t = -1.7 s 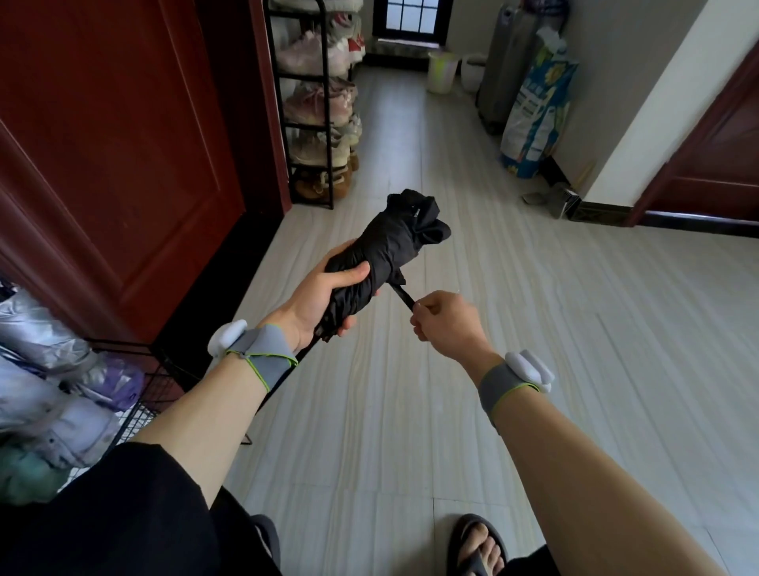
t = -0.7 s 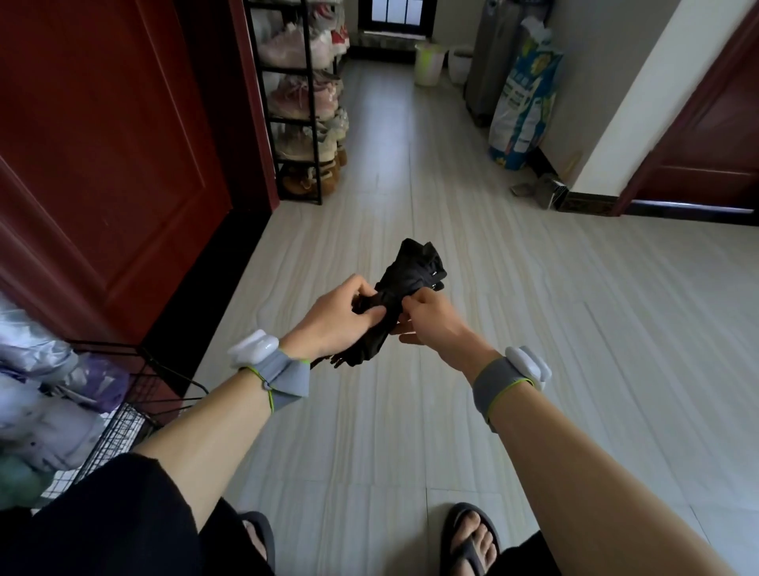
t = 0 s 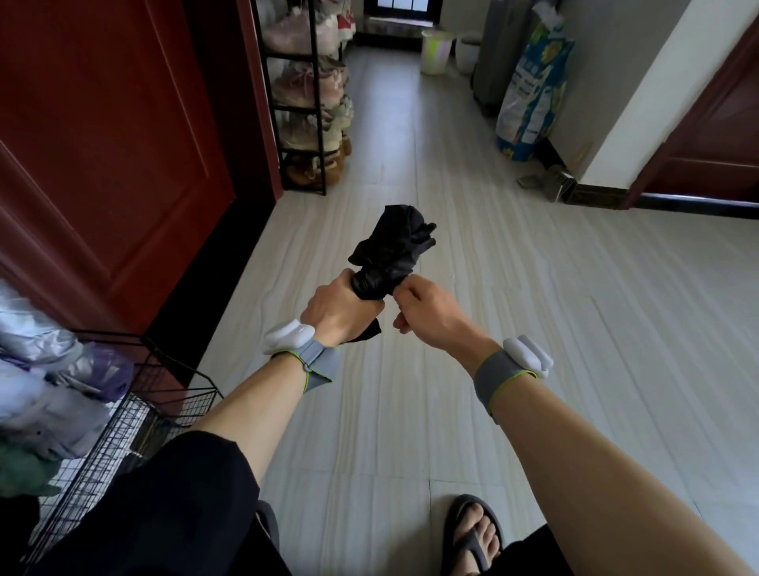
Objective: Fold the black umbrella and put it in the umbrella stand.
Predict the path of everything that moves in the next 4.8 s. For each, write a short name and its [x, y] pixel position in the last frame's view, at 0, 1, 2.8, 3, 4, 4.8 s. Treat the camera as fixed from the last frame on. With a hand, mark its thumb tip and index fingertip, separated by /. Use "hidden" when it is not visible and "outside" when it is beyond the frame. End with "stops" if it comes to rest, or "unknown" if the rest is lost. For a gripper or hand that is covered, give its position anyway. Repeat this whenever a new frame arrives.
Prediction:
black folding umbrella: [377, 276] [394, 274] [244, 286] [245, 277] [244, 261] [228, 280]
left hand: [377, 300]/[363, 293] [360, 328]/[351, 295] [224, 262]/[231, 269] [229, 250]/[237, 259] [233, 235]/[243, 245] [214, 250]/[228, 259]
right hand: [402, 288]/[396, 303] [400, 297]/[395, 306] [480, 293]/[472, 303] [481, 295]/[472, 304] [479, 293]/[471, 306] [437, 312]/[439, 334]

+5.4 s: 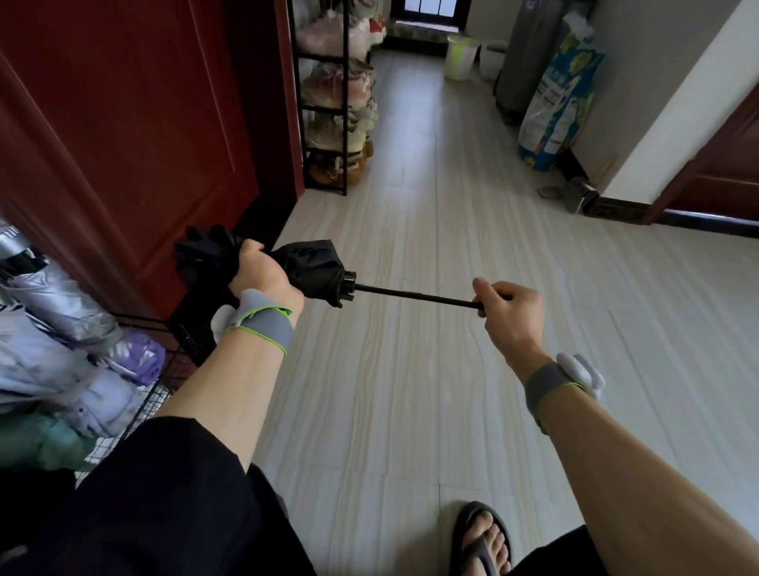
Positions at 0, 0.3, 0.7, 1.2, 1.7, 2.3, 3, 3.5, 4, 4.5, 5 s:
black folding umbrella: [276, 266] [288, 263] [301, 261] [305, 263] [300, 261] [302, 252] [317, 263] [330, 265] [325, 267] [201, 288] [141, 276]
left hand: [261, 241]/[269, 247] [281, 238]/[290, 249] [298, 239]/[304, 247] [299, 239]/[307, 244] [296, 239]/[306, 245] [293, 237]/[295, 242] [305, 242]/[309, 249] [322, 239]/[324, 246] [323, 217]/[321, 235] [141, 269]/[168, 276] [141, 348]/[148, 388]
right hand: [478, 281]/[474, 308] [465, 295]/[462, 313] [459, 298]/[451, 316] [457, 262]/[443, 261] [439, 278]/[454, 310] [409, 312]/[410, 324] [439, 246]/[433, 247] [427, 244]/[405, 250] [332, 333]/[353, 286] [246, 272]/[259, 257] [130, 237]/[166, 226]

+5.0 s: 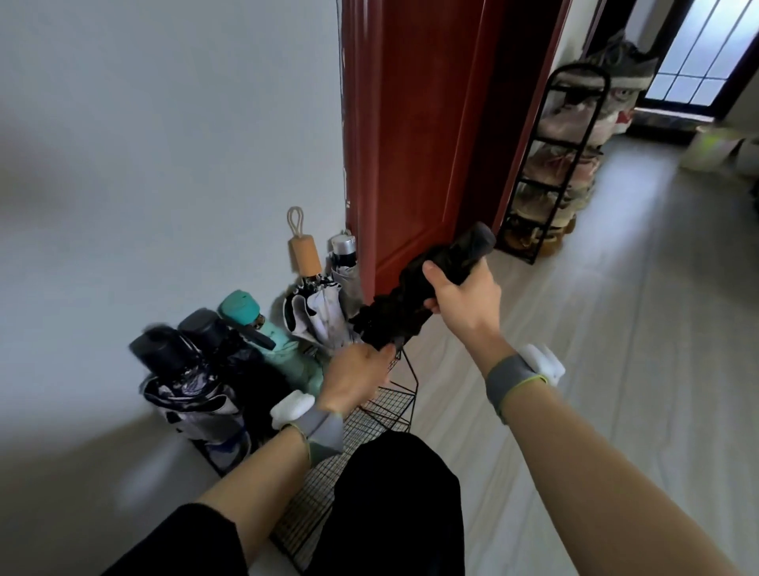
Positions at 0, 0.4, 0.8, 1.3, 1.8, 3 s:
black folding umbrella: [417, 291] [386, 293] [389, 299] [368, 300] [367, 306] [371, 310]
left hand: [393, 341]/[386, 371] [382, 350]/[363, 358] [392, 351]/[363, 365] [375, 354]/[360, 361] [377, 352]/[363, 368] [349, 390]/[348, 383]
right hand: [428, 264]/[447, 262] [383, 258]/[408, 268] [389, 262]/[415, 271] [357, 279]/[381, 274] [353, 294]/[374, 279] [390, 320]/[402, 285]

